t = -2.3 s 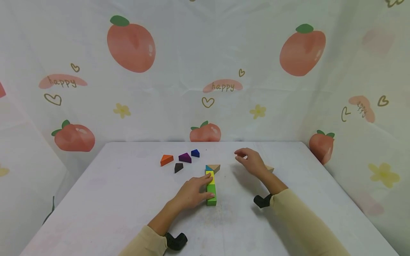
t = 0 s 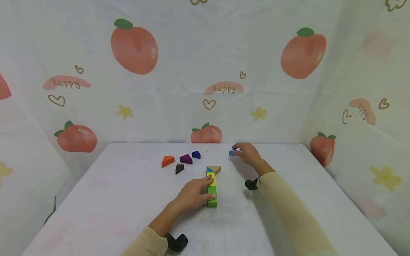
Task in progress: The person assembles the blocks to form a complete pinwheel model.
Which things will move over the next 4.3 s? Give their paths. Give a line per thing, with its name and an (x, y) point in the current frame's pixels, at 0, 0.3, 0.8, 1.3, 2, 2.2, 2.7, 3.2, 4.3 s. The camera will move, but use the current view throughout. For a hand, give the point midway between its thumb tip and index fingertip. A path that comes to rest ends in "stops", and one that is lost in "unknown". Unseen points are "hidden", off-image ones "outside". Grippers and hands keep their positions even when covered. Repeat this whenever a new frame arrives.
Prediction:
light blue triangular block: (232, 152) (224, 153) (218, 156) (213, 159) (211, 163) stops
right hand: (232, 152) (224, 152) (216, 155) (212, 158) (210, 161) (210, 161) (209, 163) (209, 164) (215, 157)

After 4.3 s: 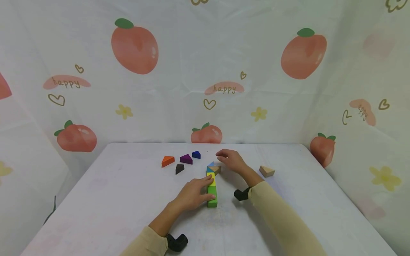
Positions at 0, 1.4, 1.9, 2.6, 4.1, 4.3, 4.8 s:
natural wood triangular block: (267, 171) hidden (265, 170) (265, 171) (243, 153) (239, 151) (230, 151)
right hand: (215, 157) (255, 167) (262, 169) (264, 171) (244, 153) (239, 151) (229, 151)

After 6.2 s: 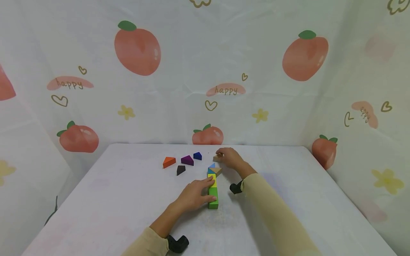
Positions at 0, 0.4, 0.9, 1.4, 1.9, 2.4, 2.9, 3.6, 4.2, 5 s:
natural wood triangular block: (218, 158) (219, 157) (216, 158) (211, 160) stops

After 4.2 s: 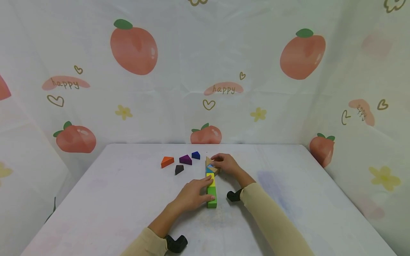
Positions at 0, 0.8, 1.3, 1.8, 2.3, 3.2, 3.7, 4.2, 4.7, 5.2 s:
right hand: (209, 162) (208, 160) (208, 161) (210, 159) (217, 162) (215, 182) (211, 186) stops

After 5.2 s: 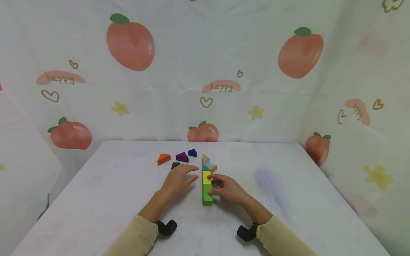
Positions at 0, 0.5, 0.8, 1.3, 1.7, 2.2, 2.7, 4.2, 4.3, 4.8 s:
dark blue triangular block: (192, 153) (192, 153) (192, 153) (192, 153) (192, 153) (193, 153) (194, 155) (198, 161) stops
left hand: (196, 174) (193, 163) (192, 157) (192, 153) (194, 153) (193, 154) (193, 155) (197, 160) stops

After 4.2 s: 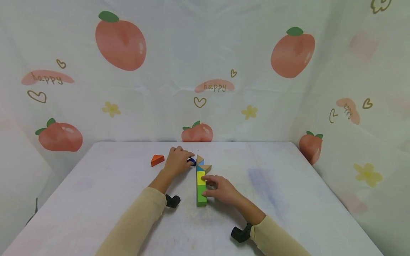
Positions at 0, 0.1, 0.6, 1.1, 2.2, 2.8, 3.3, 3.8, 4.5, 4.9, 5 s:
left hand: (191, 160) (191, 160) (189, 160) (190, 161) (192, 161) (187, 158) (180, 158) (178, 157) stops

